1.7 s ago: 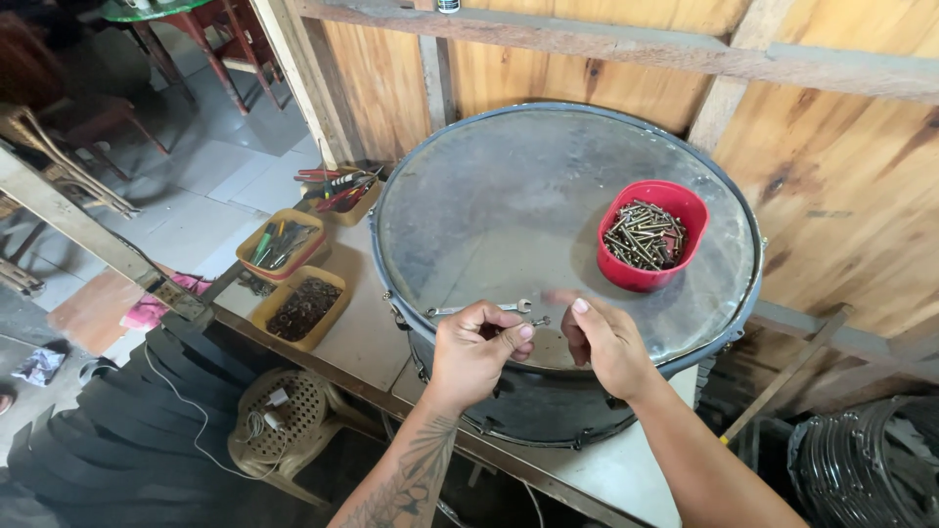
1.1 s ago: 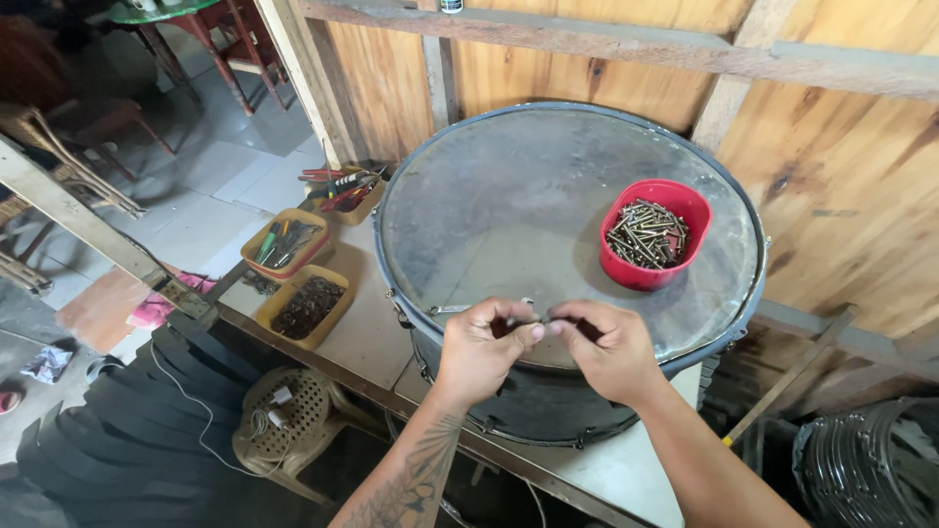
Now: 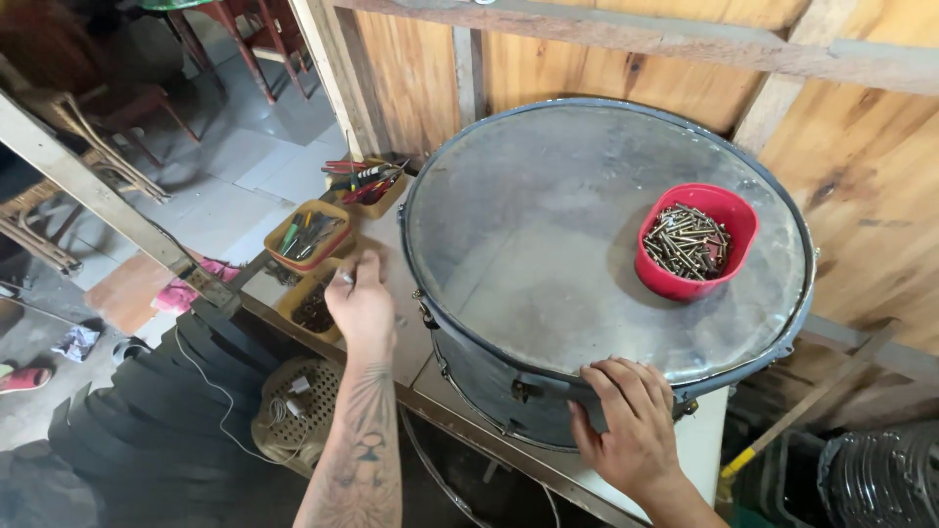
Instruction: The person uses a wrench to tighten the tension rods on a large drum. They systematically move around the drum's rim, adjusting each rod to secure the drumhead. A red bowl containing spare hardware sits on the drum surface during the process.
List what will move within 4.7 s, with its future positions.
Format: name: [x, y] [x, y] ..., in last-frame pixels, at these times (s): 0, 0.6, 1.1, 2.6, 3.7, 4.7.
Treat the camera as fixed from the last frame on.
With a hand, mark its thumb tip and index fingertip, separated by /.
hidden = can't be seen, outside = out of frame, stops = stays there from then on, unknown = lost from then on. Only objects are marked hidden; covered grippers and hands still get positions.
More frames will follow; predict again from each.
silver combination wrench: [346, 277] [400, 358] [516, 415] [546, 393] [580, 391] [703, 455]
large drum: [605, 246] [583, 262] [584, 250] [594, 242] stops
metal tension rod: [418, 296] [418, 296] [418, 296] [575, 391] [632, 388] [696, 420]
left hand: [372, 256]/[388, 253] [412, 370]/[412, 373] [520, 422]/[511, 422] [531, 407]/[530, 393] [536, 400]/[534, 387] [619, 414]/[627, 427]
right hand: [575, 398]/[584, 370] [591, 418]/[605, 395] [742, 303]/[748, 288] [618, 373]/[561, 416] [628, 368]/[567, 413] [626, 375]/[598, 423]

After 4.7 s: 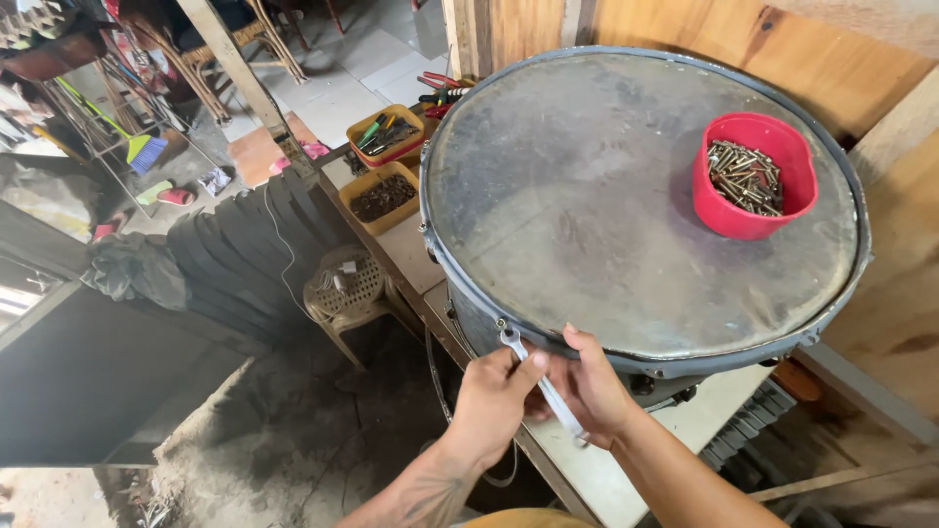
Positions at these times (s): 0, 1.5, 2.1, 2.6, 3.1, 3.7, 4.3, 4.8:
silver combination wrench: [546, 387] [484, 319] [527, 381] [481, 328] [478, 319] [479, 313] [547, 385] [478, 320]
left hand: [541, 356]/[545, 371] [479, 330]/[475, 324] [529, 359]/[527, 364] [466, 337]/[475, 330] [465, 316]/[473, 321] [466, 314]/[466, 312] [544, 369]/[550, 370] [466, 324]/[471, 322]
right hand: [565, 327]/[521, 358] [574, 333]/[511, 346] [567, 329]/[509, 343] [566, 330]/[505, 343] [572, 329]/[506, 342] [573, 328]/[508, 342] [564, 330]/[525, 366] [572, 329]/[507, 343]

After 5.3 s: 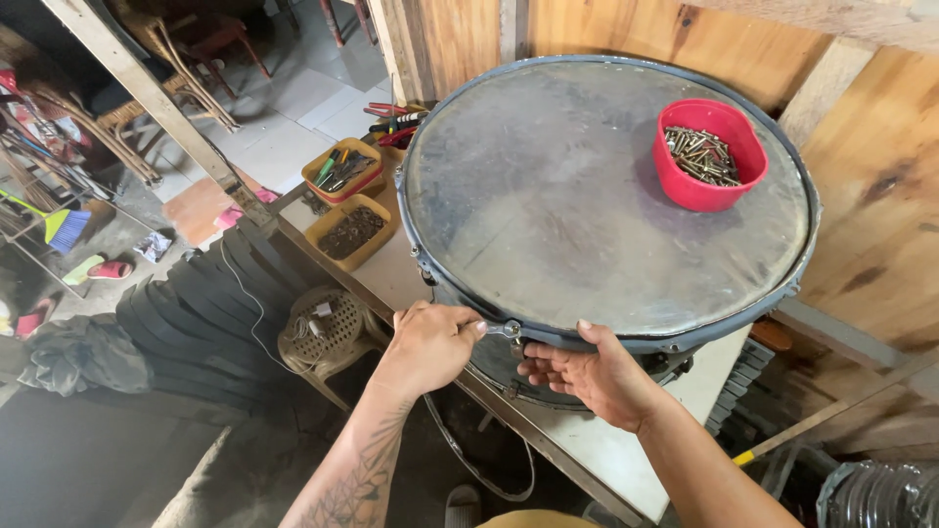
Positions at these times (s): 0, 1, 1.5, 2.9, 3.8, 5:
silver combination wrench: [493, 329] [542, 379] [496, 338] [528, 355] [565, 371] [531, 388]
left hand: [477, 324]/[484, 326] [538, 355]/[546, 366] [485, 348]/[489, 341] [521, 365]/[526, 358] [543, 338]/[568, 364] [527, 342]/[537, 365]

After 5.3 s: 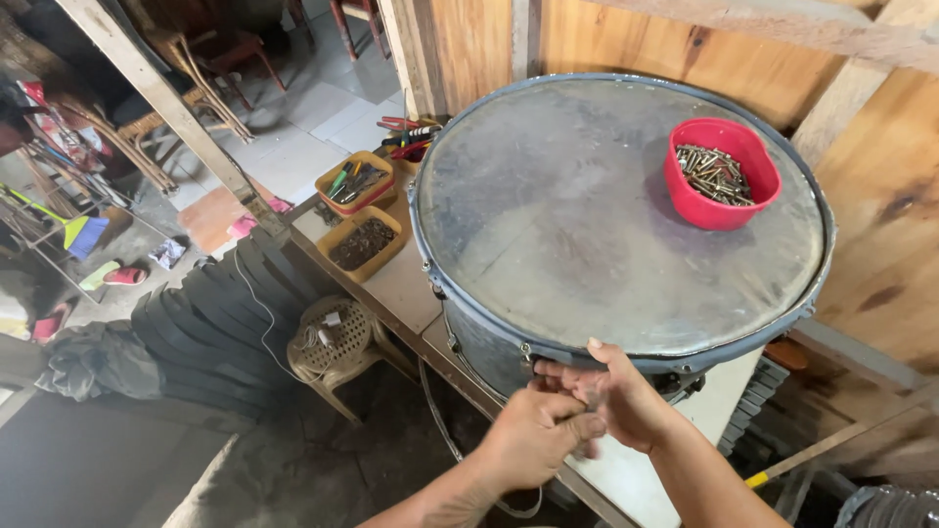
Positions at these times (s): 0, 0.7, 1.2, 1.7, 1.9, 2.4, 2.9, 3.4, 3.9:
silver combination wrench: [591, 403] [506, 361] [546, 372] [507, 417] [609, 462] [502, 357] stops
left hand: [602, 414]/[604, 429] [519, 357]/[514, 380] [545, 378]/[548, 372] [531, 360]/[506, 391] [607, 437]/[611, 456] [522, 362]/[509, 371] [528, 352]/[514, 367] [527, 353]/[516, 354] [528, 350]/[517, 359]

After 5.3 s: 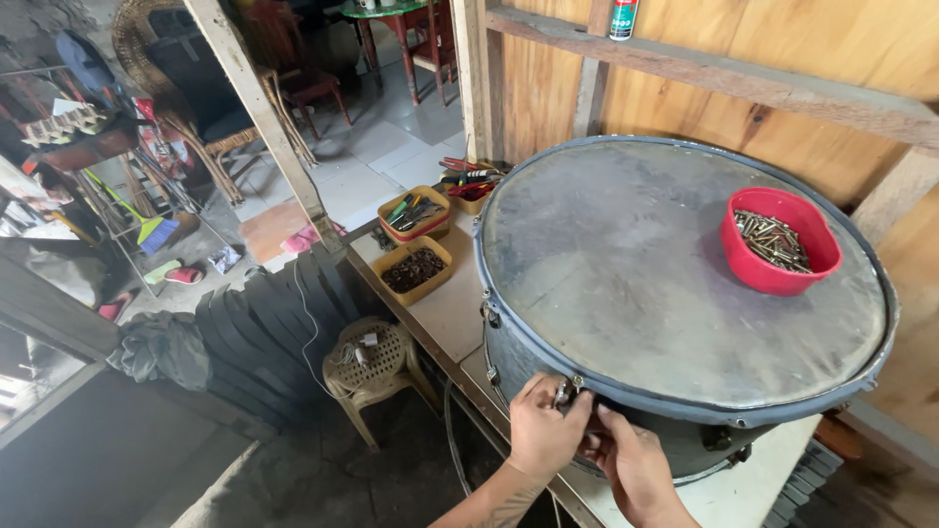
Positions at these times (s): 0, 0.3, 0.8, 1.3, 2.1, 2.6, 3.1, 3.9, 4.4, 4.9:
right hand: [601, 407]/[594, 427] [600, 407]/[592, 424] [594, 412]/[587, 432] [587, 414]/[585, 426] [582, 411]/[582, 407] [587, 408]/[589, 413] [585, 405]/[585, 403] [585, 407]/[592, 415] [589, 401]/[591, 413] [586, 400]/[596, 415]

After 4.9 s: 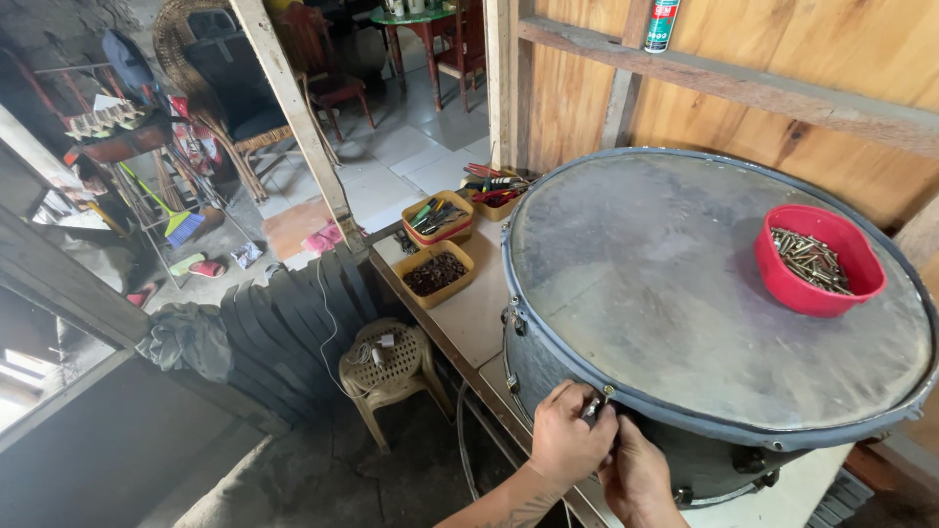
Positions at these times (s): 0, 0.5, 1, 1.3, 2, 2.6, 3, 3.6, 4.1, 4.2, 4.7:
silver combination wrench: [593, 408] [590, 409] [587, 410] [585, 406] [583, 407] [593, 400] [589, 373] [652, 306] [663, 316] [663, 315] [656, 313]
red bowl of hardware: [817, 260] [817, 260] [817, 260] [817, 260] [817, 260] [817, 260] [822, 257] [820, 297] stops
metal tension rod: [609, 392] [609, 394] [609, 394] [609, 395] [607, 395] [611, 378] [614, 353] [708, 341] [726, 339] stops
left hand: [606, 406]/[597, 410] [606, 407]/[595, 408] [605, 405]/[598, 409] [610, 405]/[598, 415] [615, 407]/[596, 407] [619, 383]/[601, 374] [618, 360]/[607, 346] [698, 324]/[690, 316] [706, 323]/[701, 315] [705, 323]/[699, 316] [704, 324]/[693, 318]
right hand: [612, 413]/[621, 429] [611, 415]/[625, 437] [611, 414]/[619, 434] [609, 415]/[616, 433] [618, 426]/[624, 449] [828, 344]/[819, 347] [831, 285]/[825, 284] [756, 347]/[762, 345] [744, 354]/[754, 358] [742, 352]/[755, 355] [747, 344]/[762, 329]

